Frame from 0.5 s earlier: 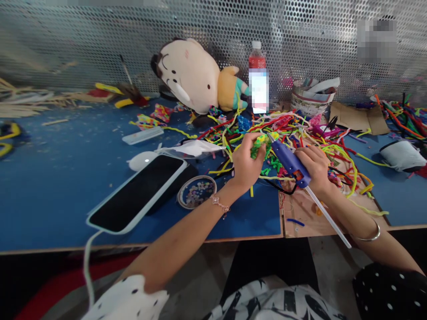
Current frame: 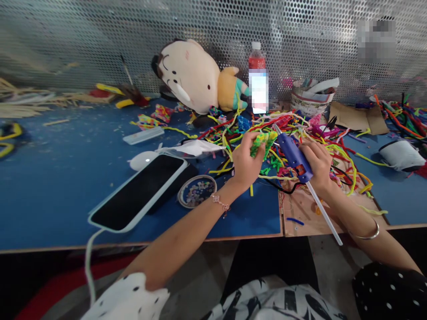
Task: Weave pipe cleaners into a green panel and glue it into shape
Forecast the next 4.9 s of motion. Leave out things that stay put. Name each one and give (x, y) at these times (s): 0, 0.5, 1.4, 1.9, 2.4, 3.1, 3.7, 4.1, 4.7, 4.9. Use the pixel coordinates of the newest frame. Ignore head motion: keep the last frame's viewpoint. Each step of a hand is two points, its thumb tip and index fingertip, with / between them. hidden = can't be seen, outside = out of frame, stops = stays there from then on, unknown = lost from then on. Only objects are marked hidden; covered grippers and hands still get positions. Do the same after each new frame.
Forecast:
blue hot glue gun: (294, 156) (293, 158) (301, 154) (299, 156) (301, 155) (305, 150) (307, 144) (304, 143) (304, 143) (304, 138)
long translucent glue stick: (324, 213) (328, 215) (342, 208) (357, 200) (365, 191) (366, 180) (349, 185) (292, 192) (291, 195) (282, 186)
left hand: (264, 141)/(262, 139) (264, 142)/(262, 139) (263, 142)/(261, 138) (264, 141)/(261, 138) (264, 142)/(262, 139) (261, 142)/(258, 138) (260, 145)/(258, 134) (294, 167)/(291, 175) (299, 179)/(295, 186) (296, 170)/(291, 179)
right hand: (293, 157)/(291, 155) (290, 160)/(289, 157) (294, 156)/(297, 157) (294, 158)/(305, 166) (294, 160)/(302, 165) (293, 154)/(305, 157) (292, 147)/(297, 151) (292, 152)/(299, 144) stops

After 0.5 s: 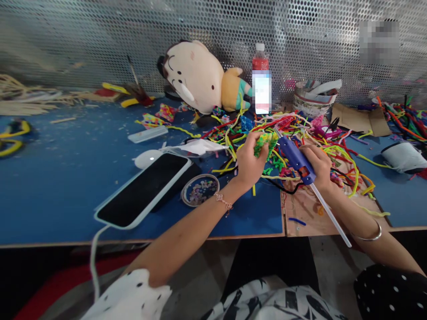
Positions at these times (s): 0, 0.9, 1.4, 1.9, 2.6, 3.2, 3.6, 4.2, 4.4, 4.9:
blue hot glue gun: (296, 158) (303, 154) (302, 156) (304, 156) (308, 151) (310, 144) (306, 144) (307, 144) (307, 138) (304, 138)
long translucent glue stick: (331, 215) (344, 209) (360, 201) (368, 192) (369, 181) (352, 186) (294, 193) (293, 195) (285, 186) (263, 172)
left hand: (267, 142)/(265, 139) (266, 142)/(264, 138) (267, 141)/(264, 138) (267, 142)/(265, 139) (264, 142)/(261, 138) (263, 145)/(261, 134) (296, 167)/(293, 175) (301, 179)/(298, 187) (299, 170)/(293, 179) (288, 156)/(282, 166)
right hand: (293, 160)/(292, 157) (296, 156)/(300, 157) (297, 159)/(307, 166) (297, 160)/(305, 166) (295, 155)/(307, 157) (294, 148)/(300, 151) (294, 153)/(301, 145) (297, 153)/(301, 144) (297, 151)/(303, 144) (291, 154)/(302, 149)

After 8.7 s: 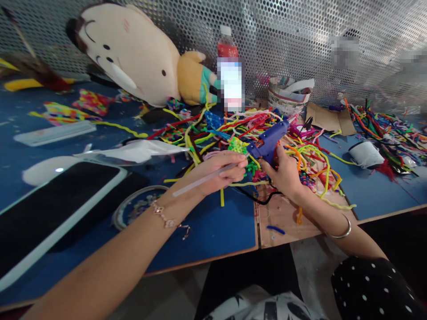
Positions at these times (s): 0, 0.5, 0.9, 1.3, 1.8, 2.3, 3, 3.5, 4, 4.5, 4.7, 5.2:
blue hot glue gun: (269, 141) (269, 142) (270, 140) (270, 143) (266, 143) (265, 145) (264, 144) (264, 144) (274, 137) (291, 134) (288, 136) (286, 142)
long translucent glue stick: (209, 177) (210, 178) (210, 177) (207, 173) (198, 168) (194, 166) (194, 165) (193, 164) (213, 164) (354, 171) (345, 158) (341, 160)
left hand: (249, 157)/(237, 170) (249, 161)/(239, 171) (247, 158)/(236, 170) (242, 150)/(228, 165) (235, 139)/(215, 163) (232, 142)/(217, 161) (234, 137)/(219, 160) (235, 140)/(222, 159) (239, 130)/(241, 154) (234, 148)/(235, 144) (238, 154)/(234, 143) (233, 149)/(232, 135)
right hand: (257, 160)/(268, 158) (259, 159)/(269, 158) (259, 158)/(268, 154) (249, 165)/(268, 157) (246, 174)/(259, 154) (240, 188)/(257, 148) (246, 177)/(259, 150) (247, 178)/(261, 150) (261, 162)/(269, 143) (275, 149)/(273, 143) (276, 144)/(271, 151) (274, 156)/(283, 170)

